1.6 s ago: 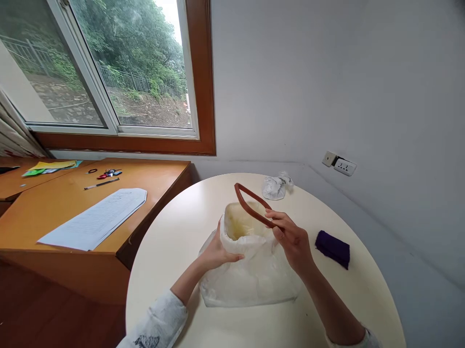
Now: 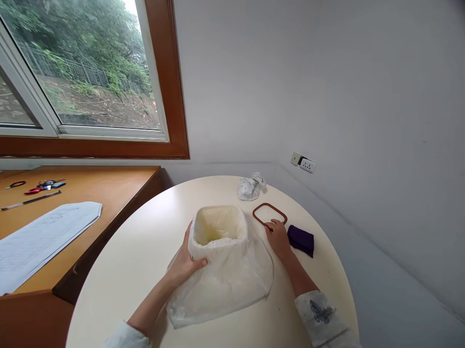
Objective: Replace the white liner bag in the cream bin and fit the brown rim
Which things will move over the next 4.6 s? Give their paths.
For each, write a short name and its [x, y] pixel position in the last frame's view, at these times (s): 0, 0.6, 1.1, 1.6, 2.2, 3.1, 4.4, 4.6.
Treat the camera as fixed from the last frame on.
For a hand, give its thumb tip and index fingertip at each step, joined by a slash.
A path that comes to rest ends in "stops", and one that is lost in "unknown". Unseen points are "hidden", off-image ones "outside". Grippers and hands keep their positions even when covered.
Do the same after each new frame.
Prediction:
translucent white liner bag: [222, 269] [222, 269] [220, 269] [219, 266] [218, 240] [216, 269] hidden hidden
left hand: [207, 257]/[194, 221] [194, 244]/[198, 222] [191, 246]/[190, 234] [186, 235]/[185, 245] [183, 195]/[183, 202] [159, 306]/[160, 305] unknown
right hand: [267, 226]/[264, 224] [267, 224]/[264, 219] [252, 235]/[252, 234] [251, 228]/[251, 233] [256, 196]/[256, 200] [288, 314]/[289, 312] [235, 246]/[235, 239] [237, 245]/[240, 244]

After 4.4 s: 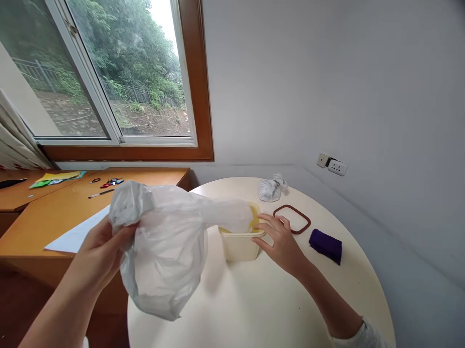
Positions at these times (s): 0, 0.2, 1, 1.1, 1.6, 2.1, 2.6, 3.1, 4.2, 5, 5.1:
cream plastic bin: [242, 242] [242, 242] [242, 242] [242, 242] [242, 242] [242, 242] [248, 217] [246, 216] [231, 217] stops
right hand: [255, 236]/[255, 230] [256, 236]/[259, 235] [259, 237]/[261, 235] [259, 236]/[261, 234] [260, 232]/[256, 221] [261, 232]/[269, 209] [267, 233]/[268, 217] [262, 243]/[260, 224] [273, 216]/[267, 211] [266, 205]/[260, 200] [268, 197]/[264, 189]

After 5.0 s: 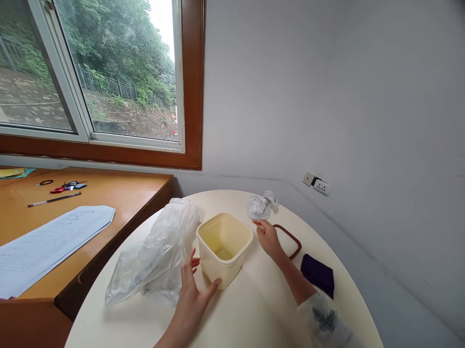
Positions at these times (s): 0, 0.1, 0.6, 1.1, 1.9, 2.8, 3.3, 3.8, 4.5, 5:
crumpled white plastic bag: [261, 206] [261, 206] [259, 207] [259, 206] [276, 214] [273, 347] [246, 344] outside outside outside
left hand: [215, 275]/[194, 250] [215, 275]/[194, 250] [215, 275]/[196, 250] [215, 276]/[197, 252] [216, 288]/[200, 271] [267, 316]/[265, 300] [262, 312]/[262, 306] [253, 310]/[247, 294] [248, 310]/[249, 316] [249, 308]/[243, 309]
right hand: [259, 229]/[252, 222] [260, 218]/[256, 208] [262, 204]/[264, 201] [264, 196]/[265, 197] [283, 196]/[283, 199] [280, 303]/[287, 306] [270, 309]/[266, 303] [263, 302]/[257, 308] [260, 301]/[251, 289] [261, 303]/[256, 315]

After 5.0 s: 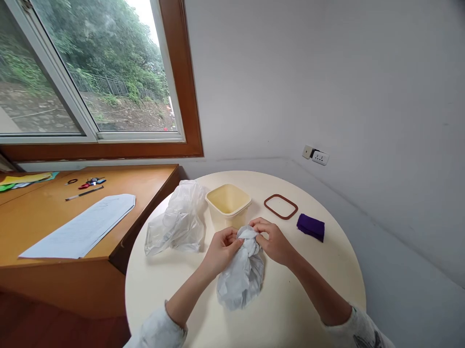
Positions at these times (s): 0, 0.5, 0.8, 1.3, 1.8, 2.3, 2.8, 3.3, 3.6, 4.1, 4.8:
crumpled white plastic bag: [242, 269] [239, 268] [239, 271] [235, 272] [236, 271] [239, 265] [240, 263] [240, 264] [240, 265] [231, 276] [234, 270]
left hand: [247, 237]/[244, 241] [244, 235]/[245, 240] [239, 239]/[244, 244] [238, 236]/[239, 239] [235, 232]/[235, 238] [239, 233]/[239, 233] [234, 229]/[237, 233] [233, 231]/[234, 234] [237, 238]/[241, 240] [233, 237]/[245, 231] [234, 227]/[238, 214]
right hand: [256, 236]/[253, 243] [254, 241]/[247, 242] [252, 237]/[247, 236] [246, 238]/[242, 248] [249, 234]/[248, 235] [245, 245]/[246, 225] [262, 238]/[255, 230] [268, 232]/[267, 236] [269, 224]/[268, 223] [243, 251]/[247, 241] [243, 244]/[248, 243]

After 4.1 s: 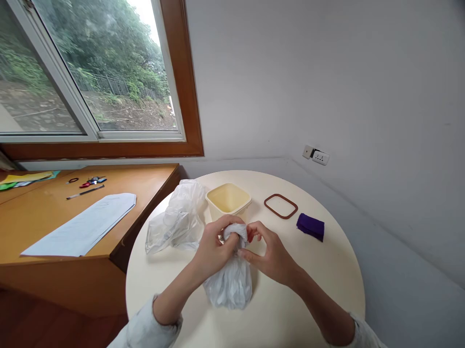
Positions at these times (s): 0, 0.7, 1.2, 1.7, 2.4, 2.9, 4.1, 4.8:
crumpled white plastic bag: [230, 274] [233, 268] [241, 257] [239, 248] [232, 231] [233, 241] [233, 244] [194, 267]
left hand: [232, 235]/[244, 230] [233, 225]/[238, 212] [230, 220]/[233, 230] [225, 224]/[226, 221] [204, 227]/[210, 219] [199, 217]/[210, 215] [213, 230]/[221, 218] [189, 221]/[190, 226]
right hand: [243, 249]/[247, 239] [243, 242]/[247, 241] [248, 239]/[245, 232] [256, 240]/[251, 233] [272, 232]/[273, 234] [277, 227]/[273, 223] [260, 225]/[253, 227] [260, 246]/[253, 238]

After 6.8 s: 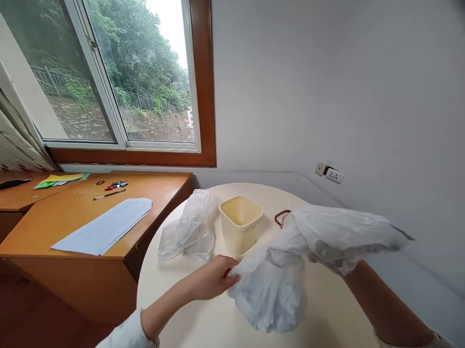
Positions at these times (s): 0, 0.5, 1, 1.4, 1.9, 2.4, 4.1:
crumpled white plastic bag: [291, 259] [303, 232] [296, 128] [267, 151] [259, 165] [259, 177] hidden
left hand: [242, 278]/[233, 286] [234, 243]/[230, 253] [230, 171]/[227, 171] [226, 175]/[222, 176] [231, 186]/[229, 191] [228, 198]/[228, 196] [236, 218]/[232, 206]

